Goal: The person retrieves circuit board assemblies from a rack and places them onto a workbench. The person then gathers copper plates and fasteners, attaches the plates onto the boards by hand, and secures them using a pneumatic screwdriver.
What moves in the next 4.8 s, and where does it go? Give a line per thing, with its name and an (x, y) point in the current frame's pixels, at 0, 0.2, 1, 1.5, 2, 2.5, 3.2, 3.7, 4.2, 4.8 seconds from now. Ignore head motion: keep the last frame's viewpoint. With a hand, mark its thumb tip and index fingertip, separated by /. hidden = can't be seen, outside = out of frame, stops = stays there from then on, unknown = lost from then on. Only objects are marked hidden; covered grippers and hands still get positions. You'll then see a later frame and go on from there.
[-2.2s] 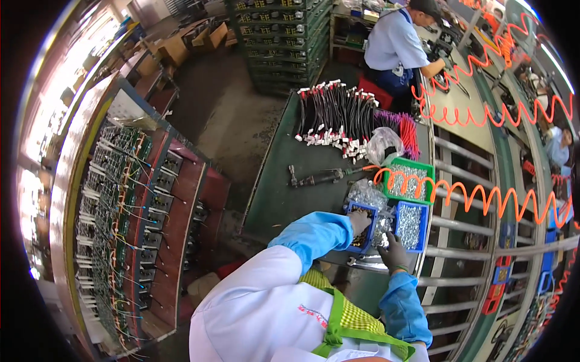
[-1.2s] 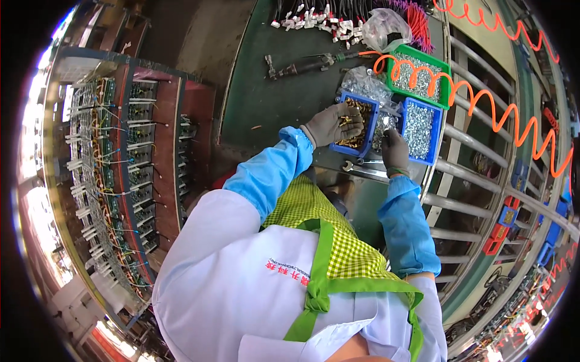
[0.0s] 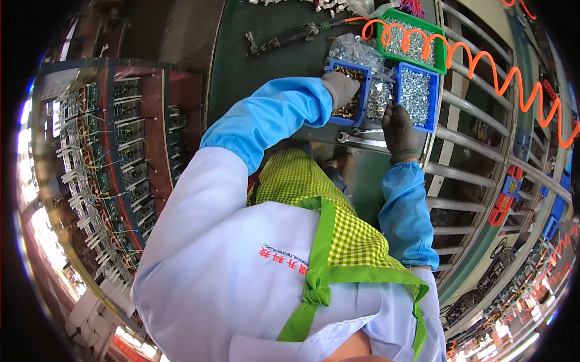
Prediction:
handful of brass bolts: hidden hidden (343, 96) (365, 96) (385, 96) (403, 97) (413, 150) (426, 167) (374, 287) (318, 319)
handful of silver washers and nuts: hidden hidden hidden hidden hidden hidden hidden (418, 204) (318, 304) hidden
left hand: (351, 91)/(349, 89) (346, 90)/(342, 84) (350, 77)/(358, 84) (417, 107)/(413, 95) (412, 99)/(409, 98) (410, 87)/(414, 99) (433, 150)/(425, 152) (443, 151)/(443, 170) (382, 292)/(378, 290) (323, 324)/(321, 322)
right hand: (403, 107)/(394, 106) (398, 107)/(394, 103) (391, 100)/(392, 102) (427, 149)/(420, 149) (420, 172)/(412, 170) (426, 152)/(415, 144) (439, 146)/(420, 127) (438, 217)/(432, 193) (327, 307)/(330, 302) (264, 327)/(266, 326)

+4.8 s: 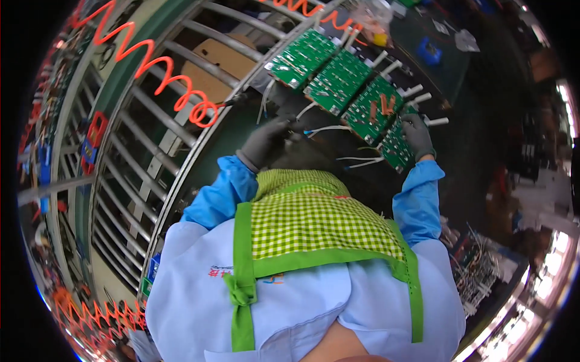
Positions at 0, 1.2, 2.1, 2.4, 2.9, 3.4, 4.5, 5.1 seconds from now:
copper plate: (373, 112) (373, 112) (336, 85) (325, 78) (278, 70) stops
left hand: (286, 124)/(295, 117) (274, 73)/(279, 75) (280, 76)/(286, 76) (279, 86)/(282, 84) (279, 74)/(285, 76) (273, 77)/(279, 76) (276, 78)/(279, 82) (278, 75)/(284, 78)
right hand: (406, 125)/(404, 122) (409, 136)/(417, 128) (383, 115)/(388, 120) (328, 82)/(333, 86) (279, 74)/(284, 73) (295, 83)/(305, 74) (304, 74)/(303, 68) (281, 72)/(280, 67)

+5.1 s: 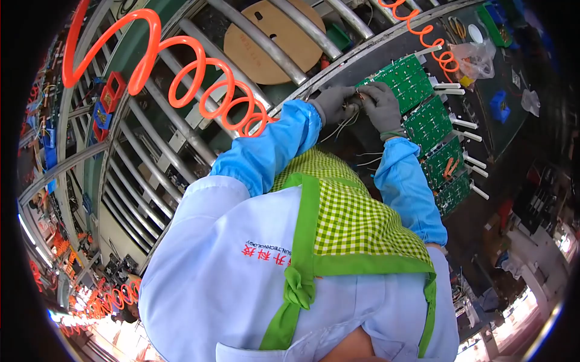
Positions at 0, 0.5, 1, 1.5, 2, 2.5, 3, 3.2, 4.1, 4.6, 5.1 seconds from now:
copper plate: (360, 95) (355, 93) (351, 89) (338, 82) (345, 82) (351, 90) (361, 96) (362, 97) (360, 94) stops
left hand: (355, 95)/(360, 99) (345, 105)/(354, 99) (345, 82)/(349, 89) (333, 92)/(338, 85) (337, 86)/(340, 88) (343, 94)/(347, 94) (356, 93)/(361, 99) (357, 90)/(363, 100) (356, 91)/(361, 99) (356, 89)/(360, 98) (349, 95)/(353, 98)
right hand: (362, 97)/(362, 89) (388, 130)/(391, 121) (442, 215)/(445, 213) (437, 204)/(441, 206) (441, 207)/(444, 210) (393, 119)/(392, 114) (362, 97)/(363, 91) (363, 98)/(364, 91) (363, 97)/(368, 92) (369, 101)/(369, 92) (376, 111)/(376, 102)

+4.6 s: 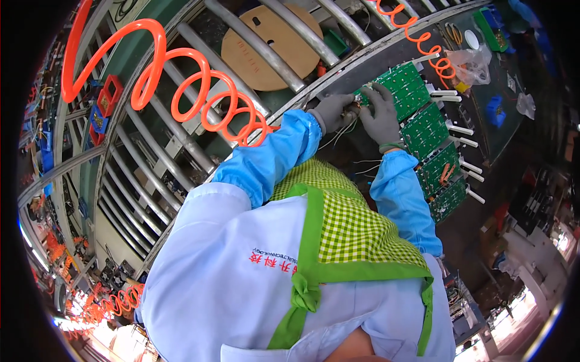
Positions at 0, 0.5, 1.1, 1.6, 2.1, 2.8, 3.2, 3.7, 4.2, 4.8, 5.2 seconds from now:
copper plate: (450, 173) (450, 173) (450, 173) (456, 171) (418, 170) (375, 169) (372, 178) (395, 176) (395, 165) (388, 151) (389, 147)
left hand: (353, 95)/(357, 104) (346, 101)/(350, 103) (368, 152)/(373, 154) (377, 154)/(381, 147) (378, 132)/(380, 129) (366, 151)/(373, 155) (376, 142)/(377, 144) (382, 139)/(379, 144) (385, 141)/(383, 146) (383, 137)/(387, 146) (379, 159)/(388, 147)
right hand: (366, 107)/(366, 98) (374, 117)/(373, 108) (452, 173)/(454, 173) (453, 171)/(456, 169) (412, 175)/(414, 167) (374, 174)/(375, 167) (370, 183)/(373, 179) (399, 177)/(398, 173) (399, 166)/(399, 162) (386, 156)/(388, 148) (388, 151)/(389, 143)

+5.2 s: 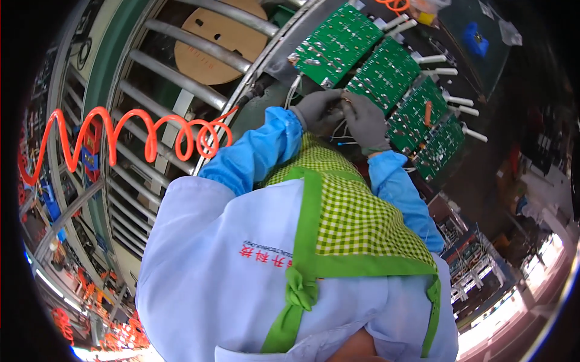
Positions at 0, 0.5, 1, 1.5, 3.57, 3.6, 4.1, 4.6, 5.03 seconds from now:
copper plate: (345, 99) (336, 93) (334, 88) (341, 89) (340, 91) (335, 90) (330, 90) (329, 91) (344, 92)
left hand: (343, 115)/(350, 100) (331, 87)/(338, 92) (328, 84)/(334, 88) (335, 84)/(341, 90) (338, 101)/(343, 95) (336, 100)/(342, 93) (329, 84)/(334, 89) (328, 90)/(336, 93) (335, 89)/(341, 95)
right hand: (347, 103)/(347, 94) (445, 152)/(450, 146) (439, 157)/(441, 152) (376, 106)/(376, 100) (438, 146)/(440, 146) (438, 146)/(440, 146) (434, 145)/(436, 142) (398, 108)/(397, 102) (352, 91)/(352, 85)

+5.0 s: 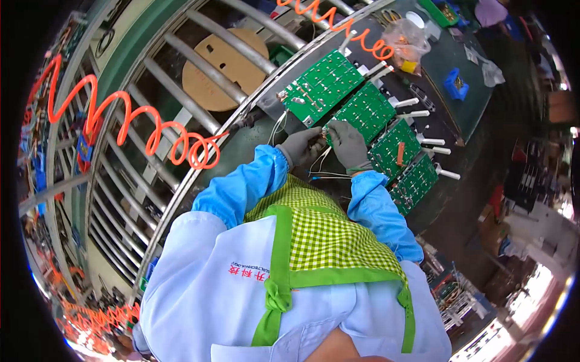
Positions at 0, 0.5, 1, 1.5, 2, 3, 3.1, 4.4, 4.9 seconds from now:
left hand: (318, 128)/(323, 135) (312, 139)/(316, 136) (306, 121)/(311, 126) (307, 121)/(311, 125) (303, 118)/(310, 123) (318, 129)/(325, 136) stops
right hand: (332, 130)/(332, 125) (315, 140)/(315, 132) (314, 132)/(315, 123) (315, 131)/(318, 126) (311, 128)/(314, 120) (331, 134)/(331, 127) (332, 134)/(332, 127) (329, 137)/(333, 128) (334, 140)/(331, 131)

